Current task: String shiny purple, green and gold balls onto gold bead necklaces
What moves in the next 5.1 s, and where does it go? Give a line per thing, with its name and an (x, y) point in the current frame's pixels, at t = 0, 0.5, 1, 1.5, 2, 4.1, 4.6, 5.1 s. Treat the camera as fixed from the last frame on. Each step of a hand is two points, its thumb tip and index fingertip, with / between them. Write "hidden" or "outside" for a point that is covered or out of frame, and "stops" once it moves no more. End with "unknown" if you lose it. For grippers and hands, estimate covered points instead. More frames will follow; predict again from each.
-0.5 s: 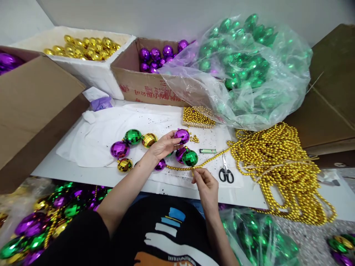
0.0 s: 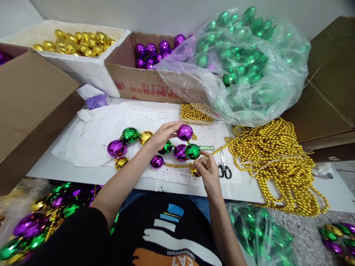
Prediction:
purple, green and gold ball necklace: (165, 149) (166, 148) (169, 148) (169, 149) (166, 148) (128, 145) (150, 162) (140, 158)
shiny purple faceted ball: (185, 133) (195, 128) (196, 138) (188, 139) (185, 137) (74, 71) (81, 106) (119, 115)
left hand: (184, 124)/(186, 126) (198, 108)/(198, 113) (209, 110)/(207, 114) (203, 133)/(205, 133) (192, 124)/(193, 128) unknown
right hand: (194, 160)/(199, 153) (199, 152)/(199, 144) (198, 128)/(196, 130) (209, 114)/(207, 119) (214, 126)/(212, 130) unknown

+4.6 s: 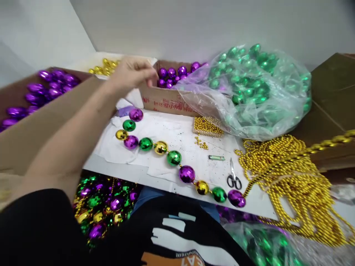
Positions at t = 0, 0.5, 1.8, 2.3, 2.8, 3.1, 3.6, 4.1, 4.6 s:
purple, green and gold ball necklace: (174, 158) (172, 151) (168, 178) (167, 177) (177, 150) (177, 150) (185, 163) stops
shiny purple faceted ball: (136, 115) (159, 122) (174, 150) (163, 126) (146, 90) (175, 127) (184, 150) (182, 151) (181, 151)
black-handled scissors: (233, 177) (233, 177) (233, 177) (233, 177) (233, 177) (233, 177) (233, 177) (234, 172) (223, 170)
left hand: (157, 71)/(157, 76) (178, 92)/(177, 99) (185, 134)/(184, 138) (177, 84)/(180, 88) (167, 56)/(170, 65) (198, 105)/(194, 111) (203, 137)/(197, 141) (196, 138)/(191, 142) (194, 138)/(190, 142)

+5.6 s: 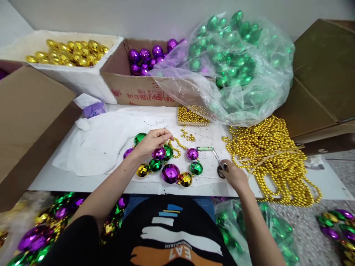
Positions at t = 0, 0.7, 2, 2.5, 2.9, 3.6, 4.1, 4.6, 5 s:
purple, green and gold ball necklace: (166, 167) (158, 166) (159, 166) (160, 162) (162, 159) (162, 160) (164, 155) stops
shiny purple faceted ball: (159, 154) (159, 160) (163, 158) (164, 153) (167, 151) (166, 152) (165, 151) stops
left hand: (173, 135)/(172, 140) (178, 142)/(177, 149) (175, 144)/(173, 148) (175, 141)/(173, 145) (180, 139)/(176, 144) (177, 141)/(177, 138) (180, 141)/(179, 143) (180, 137)/(174, 143) (179, 140)/(174, 145)
right hand: (223, 169)/(222, 163) (183, 140)/(184, 143) (187, 141)/(186, 145) (177, 140)/(178, 144) (182, 141)/(181, 142) (183, 144)/(179, 147) (181, 140)/(181, 143) (180, 145)/(174, 145) (180, 145)/(180, 148)

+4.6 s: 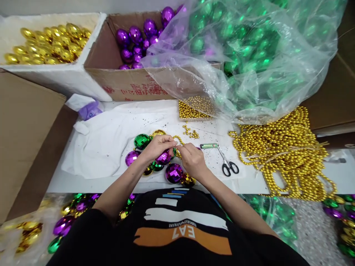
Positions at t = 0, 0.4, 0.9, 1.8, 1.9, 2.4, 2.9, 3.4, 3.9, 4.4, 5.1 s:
shiny purple faceted ball: (163, 157) (162, 158) (163, 157) (164, 156) (165, 156) (161, 157) (159, 158) (164, 160) (160, 159) (158, 159) (156, 159)
left hand: (180, 143)/(175, 147) (179, 145)/(175, 150) (180, 144)/(175, 149) (180, 141)/(175, 146) (181, 140)/(174, 145) (175, 138)/(169, 142) (173, 144)/(176, 142) (178, 151)/(180, 148) (174, 148)/(170, 152) (174, 145)/(169, 147) (168, 148)/(165, 152)
right hand: (181, 149)/(175, 149) (181, 148)/(181, 152) (180, 149)/(179, 154) (178, 148)/(173, 147) (178, 147)/(173, 144) (173, 145)/(168, 142) (174, 148)/(177, 150) (178, 151)/(179, 149) (180, 147)/(178, 150) (178, 148)/(175, 150) (170, 150)/(172, 152)

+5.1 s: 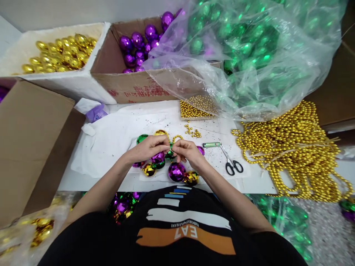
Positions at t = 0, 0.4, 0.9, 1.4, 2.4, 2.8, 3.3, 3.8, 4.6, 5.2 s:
purple, green and gold ball necklace: (165, 161) (165, 154) (163, 156) (165, 156) (133, 174) (161, 164) (156, 164) (162, 156) (167, 156) (169, 164)
shiny purple faceted ball: (158, 157) (171, 156) (169, 163) (161, 161) (117, 149) (158, 154) (153, 148) (163, 163) (149, 173) (136, 134)
left hand: (169, 146)/(167, 151) (153, 155)/(153, 162) (166, 166)/(163, 173) (172, 167)/(163, 174) unknown
right hand: (172, 148)/(174, 150) (190, 144)/(191, 148) (173, 147)/(176, 152) (176, 166)/(178, 171) (154, 150)/(170, 161) (163, 141)/(172, 147) (161, 148)/(163, 156) (170, 151)/(173, 158) (144, 176)/(148, 180) (139, 147)/(142, 154)

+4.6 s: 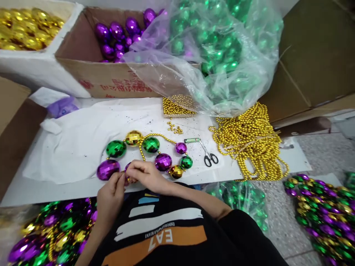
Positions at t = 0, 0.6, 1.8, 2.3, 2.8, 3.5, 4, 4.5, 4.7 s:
purple, green and gold ball necklace: (150, 151) (151, 152) (118, 168) (138, 161) (131, 149) (132, 135) (137, 139) (137, 140) (137, 145)
shiny purple faceted ball: (130, 169) (115, 121) (105, 106) (136, 124) outside (105, 86) (128, 111) (123, 117) (124, 122)
left hand: (127, 176)/(127, 181) (114, 144)/(115, 147) (108, 112)/(107, 121) (136, 135)/(139, 139) (47, 35)/(61, 49) (113, 110)/(116, 115) (130, 123)/(132, 128) (123, 126)/(132, 128) (114, 113)/(119, 119)
right hand: (124, 171)/(129, 176) (118, 129)/(122, 140) (88, 80)/(118, 92) (135, 124)/(146, 129) outside (109, 80)/(129, 92) (131, 102)/(142, 110) (127, 109)/(135, 113) (115, 100)/(123, 103)

